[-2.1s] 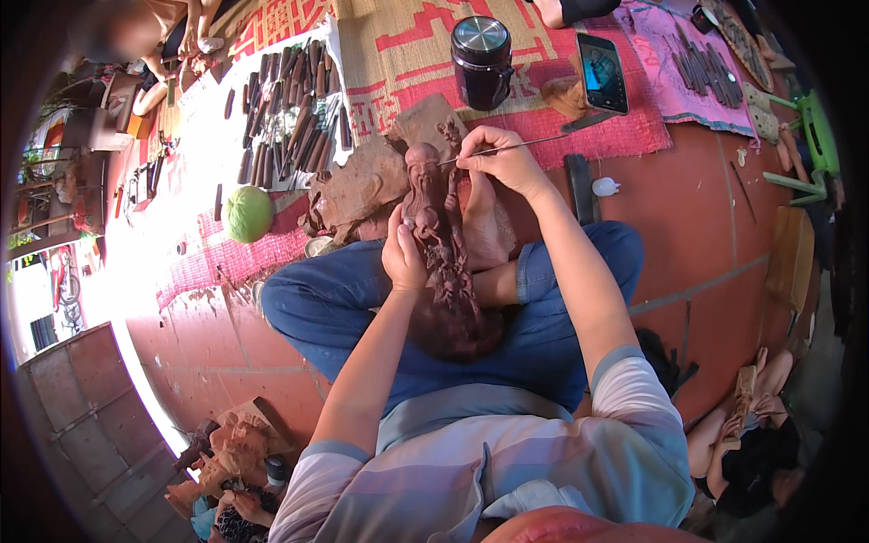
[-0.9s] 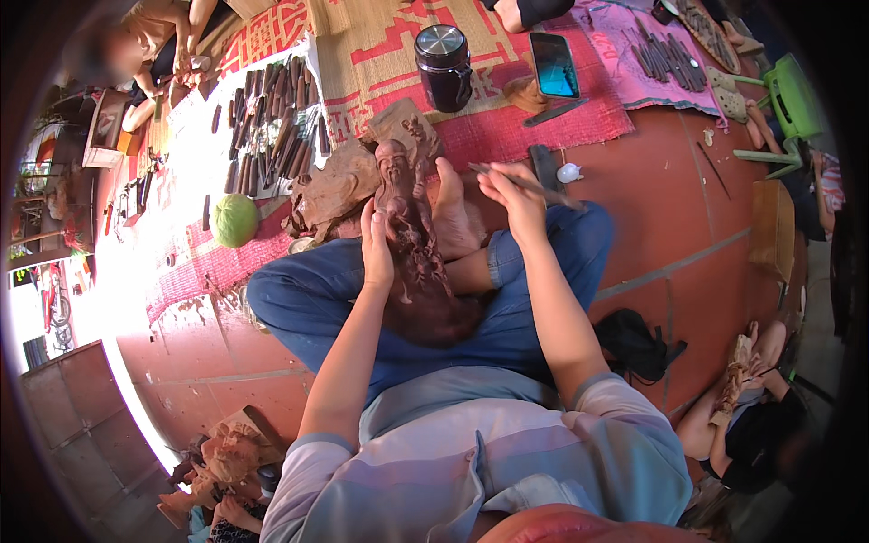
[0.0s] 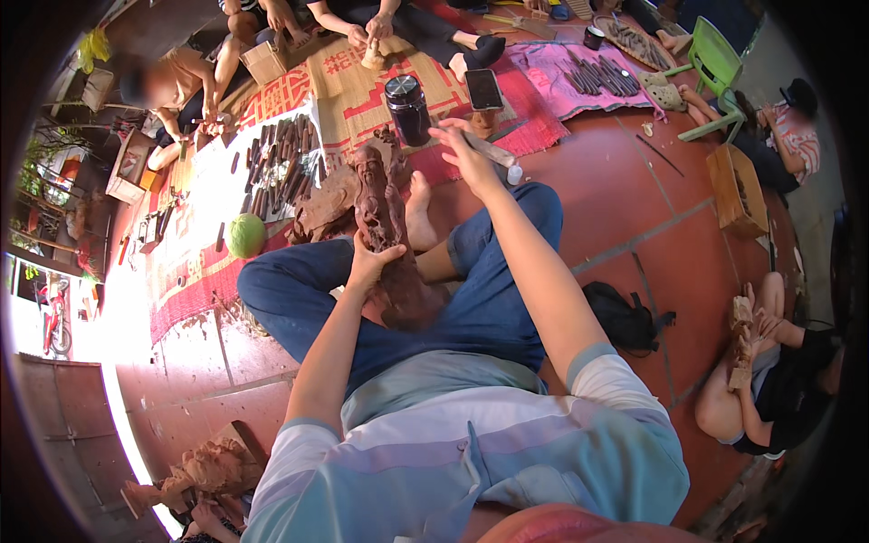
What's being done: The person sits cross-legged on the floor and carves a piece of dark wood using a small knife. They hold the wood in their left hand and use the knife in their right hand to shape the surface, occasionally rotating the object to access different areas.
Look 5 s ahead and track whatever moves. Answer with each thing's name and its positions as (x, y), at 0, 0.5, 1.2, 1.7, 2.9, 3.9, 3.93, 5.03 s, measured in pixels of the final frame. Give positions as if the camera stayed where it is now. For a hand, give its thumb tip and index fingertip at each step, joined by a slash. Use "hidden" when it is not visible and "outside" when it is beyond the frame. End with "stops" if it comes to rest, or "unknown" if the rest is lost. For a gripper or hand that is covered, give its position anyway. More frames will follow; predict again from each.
dark wooden carved figurine: (383, 228) (410, 221) (446, 218) (456, 252) (439, 258) (452, 260) stops
flat metal carving knife: (478, 144) (490, 154) (545, 197) (563, 273) (549, 224) (537, 254) (539, 248) (524, 255)
left hand: (402, 248)/(372, 227) (415, 267)/(402, 207) (436, 274)/(407, 218) (425, 294)/(431, 234) (409, 297)/(417, 239) (417, 298)/(425, 248) stops
right hand: (453, 126)/(441, 126) (438, 145)/(459, 133) (502, 167)/(521, 167) (536, 233)/(547, 237) (521, 198)/(524, 184) (502, 243)/(506, 241) (506, 240)/(509, 238) (500, 243)/(502, 240)

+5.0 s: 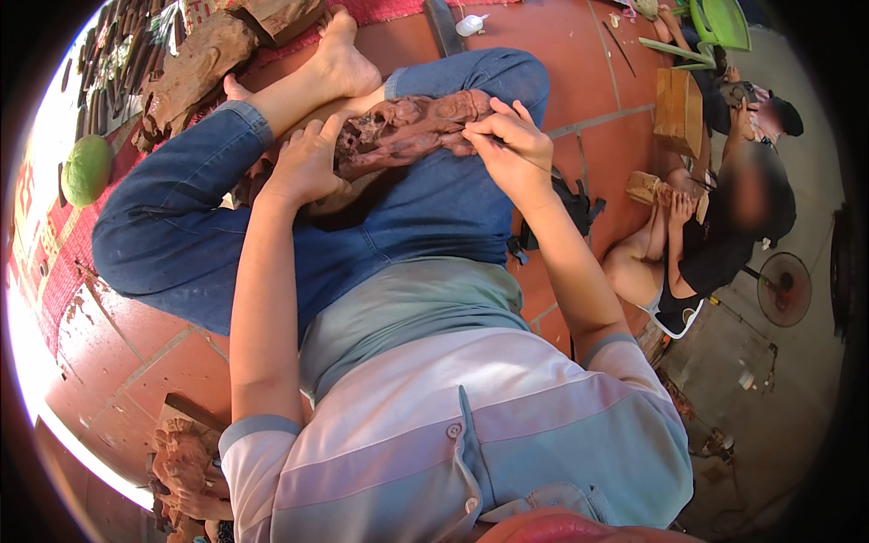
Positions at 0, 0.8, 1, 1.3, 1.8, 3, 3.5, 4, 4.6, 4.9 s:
flat metal carving knife: (513, 149) (540, 140) (537, 132) (538, 136) (512, 139) (546, 121) (528, 125) (530, 132) (504, 137) (519, 130)

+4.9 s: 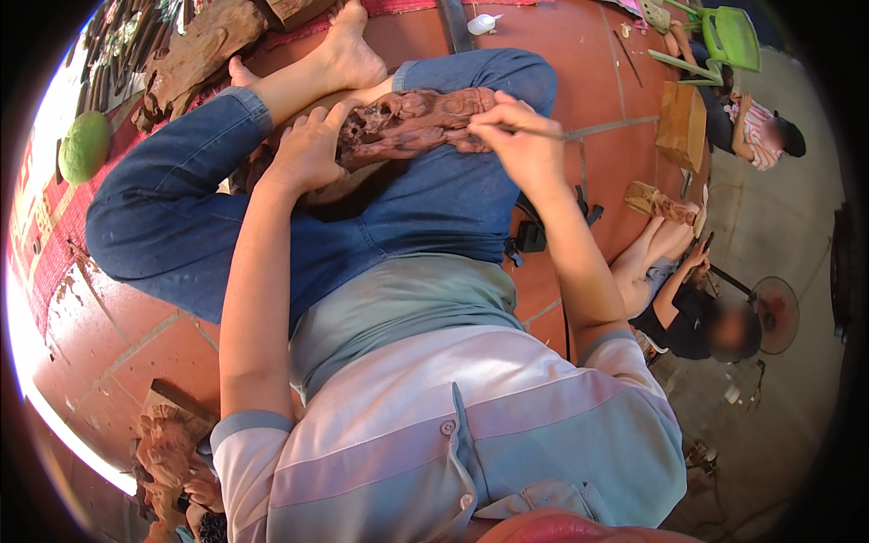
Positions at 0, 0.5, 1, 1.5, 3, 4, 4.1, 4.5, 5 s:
flat metal carving knife: (527, 132) (543, 122) (519, 136) (541, 131) (530, 86) (516, 56) (527, 54) (528, 61) (516, 53)
right hand: (482, 120)/(488, 113) (487, 122)/(491, 114) (480, 125)/(484, 118) (486, 124)/(490, 117) (484, 107)/(489, 104) (477, 97)/(483, 95) stops

